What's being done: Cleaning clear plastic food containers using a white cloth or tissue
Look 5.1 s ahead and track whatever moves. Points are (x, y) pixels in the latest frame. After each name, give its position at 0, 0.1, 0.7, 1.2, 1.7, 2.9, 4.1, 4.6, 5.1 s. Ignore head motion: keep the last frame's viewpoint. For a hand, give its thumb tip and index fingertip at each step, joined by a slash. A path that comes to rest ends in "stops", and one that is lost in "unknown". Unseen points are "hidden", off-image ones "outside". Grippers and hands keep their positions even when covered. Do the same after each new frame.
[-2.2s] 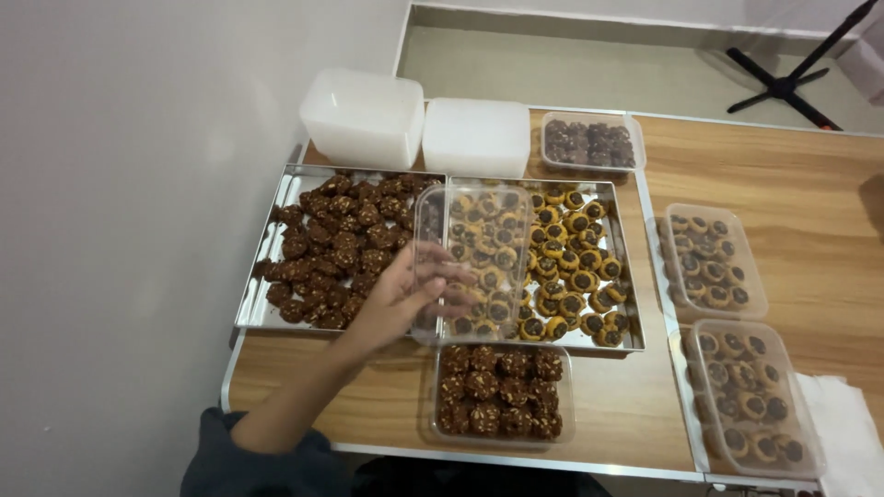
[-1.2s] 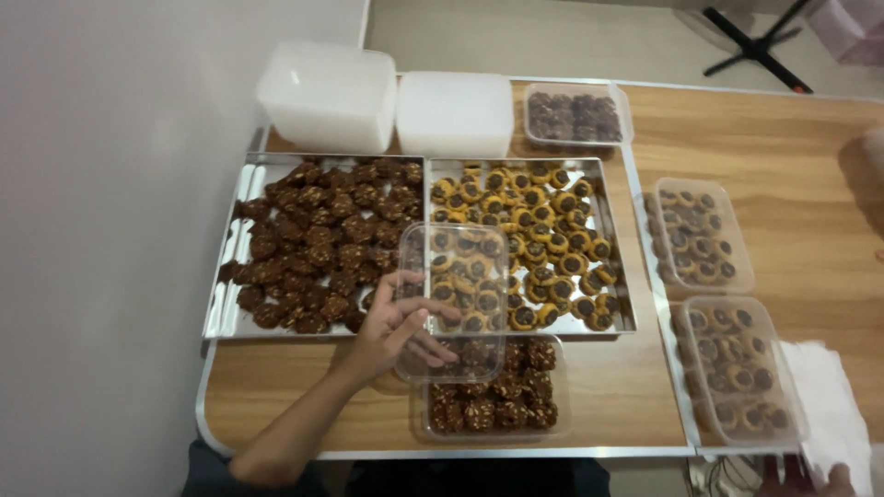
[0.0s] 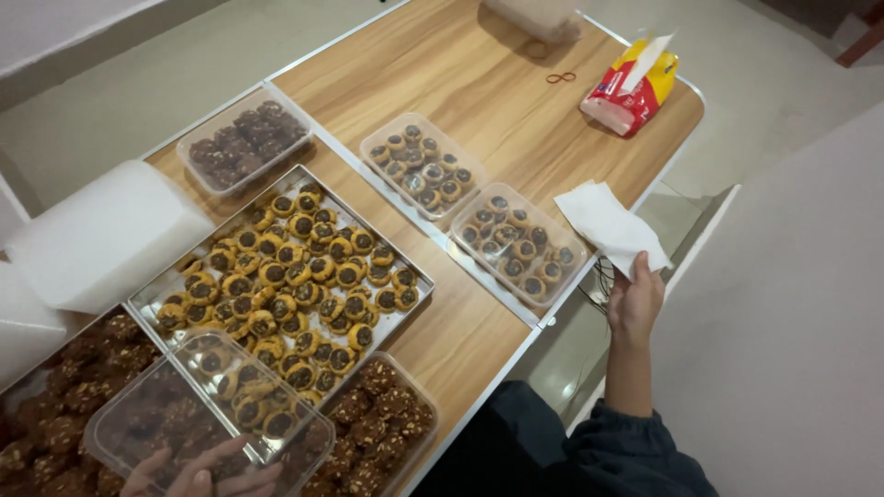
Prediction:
clear plastic lid: (210, 425) (210, 425) (228, 435) (238, 448) (256, 452) (240, 464) (275, 459) (252, 484) (250, 468)
white tissue: (610, 229) (618, 233) (577, 268) (404, 320) (310, 374) outside outside outside outside
left hand: (182, 451)/(243, 437) (176, 450)/(244, 438) (216, 478)/(189, 459) (218, 487)/(206, 459) (230, 495)/(215, 467) outside/(166, 466) outside/(187, 454) outside/(157, 469) outside/(152, 473)
right hand: (644, 254)/(644, 242) (651, 254)/(648, 240) (601, 271)/(595, 243) (472, 292)/(464, 258) (412, 320)/(405, 299) outside/(237, 496) (286, 475)/(224, 464) (302, 462)/(233, 461) outside/(223, 483)

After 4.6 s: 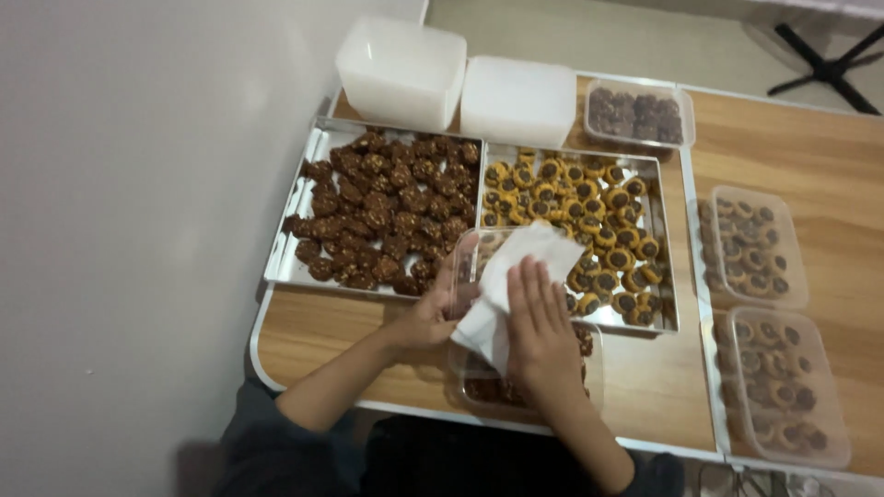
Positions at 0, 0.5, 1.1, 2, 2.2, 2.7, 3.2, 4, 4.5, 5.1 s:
clear plastic lid: (501, 297) (500, 288) (493, 280) (474, 248) (460, 226) (418, 338) (436, 373) (534, 390) (561, 396) (534, 382)
white tissue: (514, 290) (496, 290) (501, 268) (461, 292) (484, 320) (656, 479) (614, 444) (701, 469) (714, 473) (724, 429)
open plastic container of chocolate nut cookies: (530, 366) (530, 366) (530, 366) (530, 366) (530, 366) (530, 366) (526, 356) (625, 375) (649, 376) (650, 379)
left hand: (481, 332)/(470, 232) (464, 336)/(454, 232) (436, 336)/(433, 228) (449, 289)/(408, 203) (449, 275)/(401, 190) (399, 286)/(430, 309) (418, 325)/(453, 329) (518, 338)/(550, 354) (545, 345)/(574, 359) (508, 323)/(537, 340)
right hand: (519, 320)/(513, 272) (489, 321)/(492, 278) (486, 302)/(501, 253) (479, 320)/(452, 284) (517, 354)/(485, 324) (640, 388)/(623, 384) (597, 380)/(592, 375) (696, 398)/(690, 394) (723, 401)/(722, 398) (773, 395)/(776, 389)

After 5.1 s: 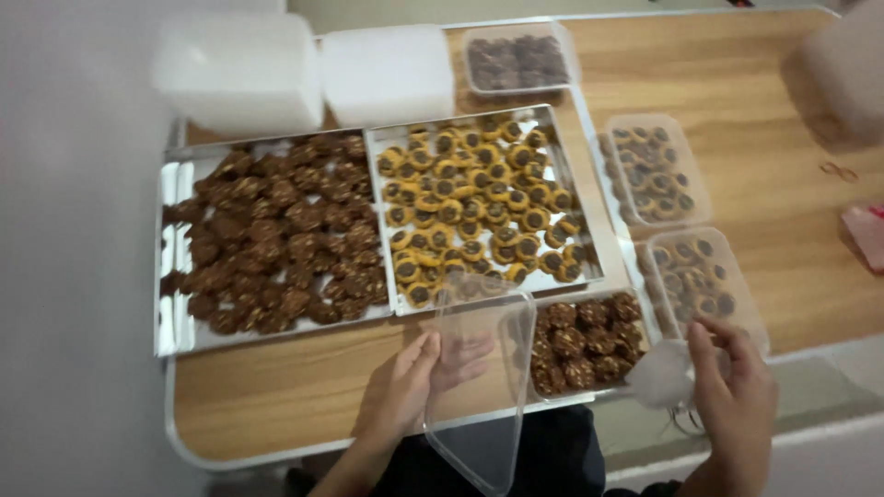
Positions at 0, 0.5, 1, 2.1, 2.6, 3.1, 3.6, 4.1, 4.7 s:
clear plastic lid: (478, 387) (428, 273) (440, 263) (414, 283) (412, 310) (377, 311) (453, 330) (440, 332) (397, 324)
white tissue: (663, 374) (633, 300) (456, 270) (417, 315) (420, 350) (429, 358) (442, 318) (478, 285) (444, 347)
left hand: (437, 334)/(472, 340) (406, 314)/(396, 313) (429, 307)/(411, 269) (390, 339)/(370, 241) (359, 336)/(369, 282) (367, 362)/(315, 311) (425, 386)/(415, 342) (413, 374)/(404, 325) (393, 387)/(399, 315)
right hand: (698, 331)/(699, 322) (635, 314)/(670, 268) (456, 323)/(446, 286) (396, 368)/(380, 331) (410, 409)/(386, 389) (444, 419)/(407, 392) (409, 410)/(411, 337) (448, 343)/(453, 312) (425, 380)/(427, 332)

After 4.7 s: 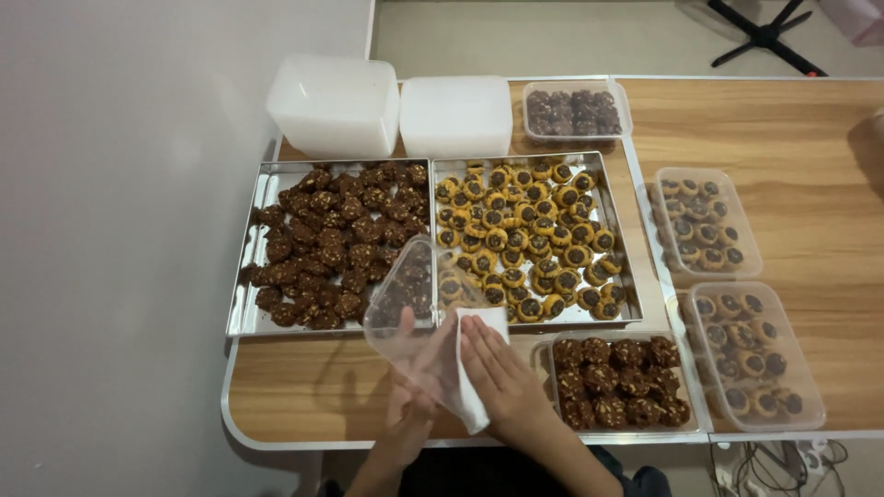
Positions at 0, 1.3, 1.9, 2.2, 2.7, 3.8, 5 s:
clear plastic lid: (439, 326) (486, 334) (481, 349) (469, 356) (451, 349) (470, 366) (447, 362)
white tissue: (478, 359) (518, 321) (475, 337) (497, 331) (489, 338) (488, 338) (478, 334)
left hand: (430, 380)/(442, 320) (447, 365)/(459, 323) (439, 380)/(442, 345) (425, 385)/(443, 342) (406, 380)/(408, 333) (431, 398)/(434, 361) (400, 393)/(400, 348)
right hand: (457, 389)/(465, 341) (504, 351)/(515, 300) (443, 393)/(448, 342) (457, 383)/(470, 334) (458, 390)/(458, 346) (451, 400)/(455, 345) (447, 386)/(446, 339)

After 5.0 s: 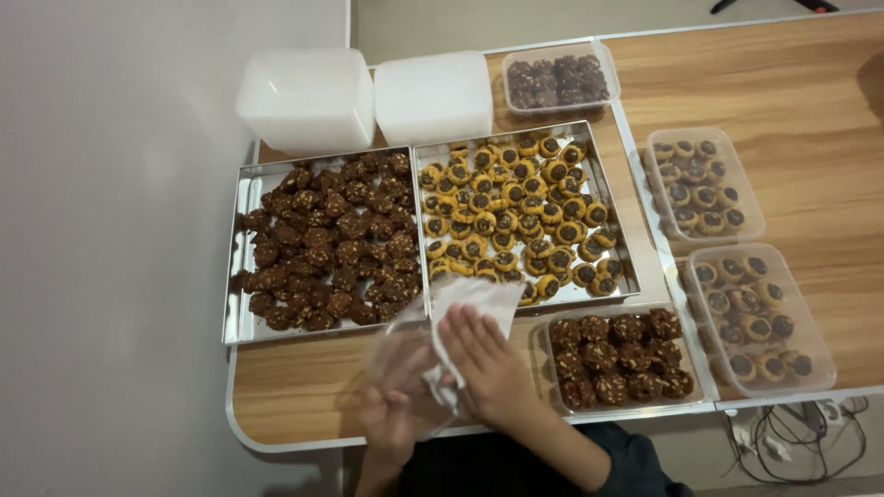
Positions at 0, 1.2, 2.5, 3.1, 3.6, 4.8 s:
clear plastic lid: (442, 355) (409, 345) (443, 355) (425, 342) (433, 346) (455, 356)
white tissue: (472, 324) (432, 365) (455, 341) (458, 320) (472, 312) (450, 333)
left hand: (396, 390)/(395, 345) (376, 384)/(382, 346) (407, 394)/(406, 358) (385, 376)/(385, 344) (394, 385)/(407, 341) (416, 372)/(415, 339)
right hand: (446, 379)/(439, 332) (425, 430)/(402, 387) (439, 401)/(425, 355) (436, 383)/(429, 336) (453, 366)/(450, 325) (432, 390)/(419, 346)

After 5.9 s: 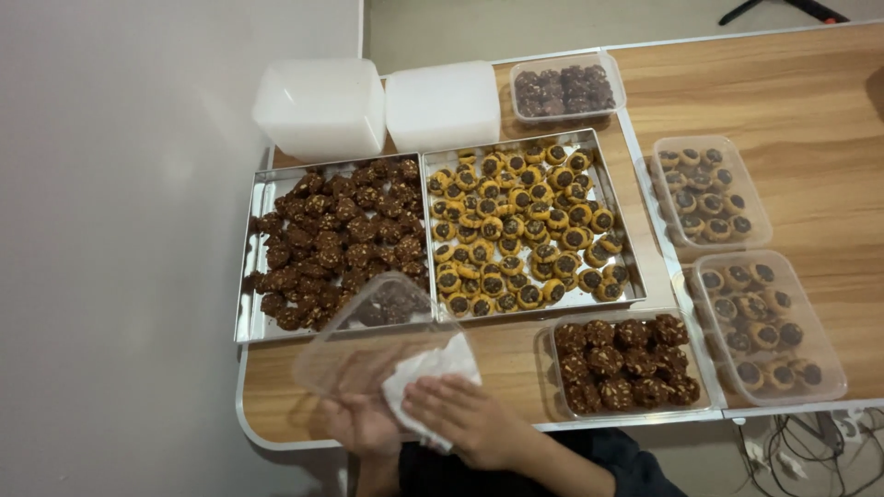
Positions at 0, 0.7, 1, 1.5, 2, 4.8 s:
clear plastic lid: (383, 353) (395, 338) (401, 309) (404, 324) (439, 341) (516, 368)
white tissue: (431, 381) (431, 366) (451, 342) (470, 342) (440, 342) outside
left hand: (350, 385)/(354, 359) (365, 378)/(360, 343) (383, 382)/(387, 325) (387, 338)/(366, 302) (413, 363)/(402, 324) (550, 406)/(574, 388)
right hand: (434, 432)/(412, 396) (446, 422)/(412, 390) (452, 399)/(443, 362) (510, 333)/(494, 322) (442, 394)/(422, 357) (758, 404)/(731, 360)

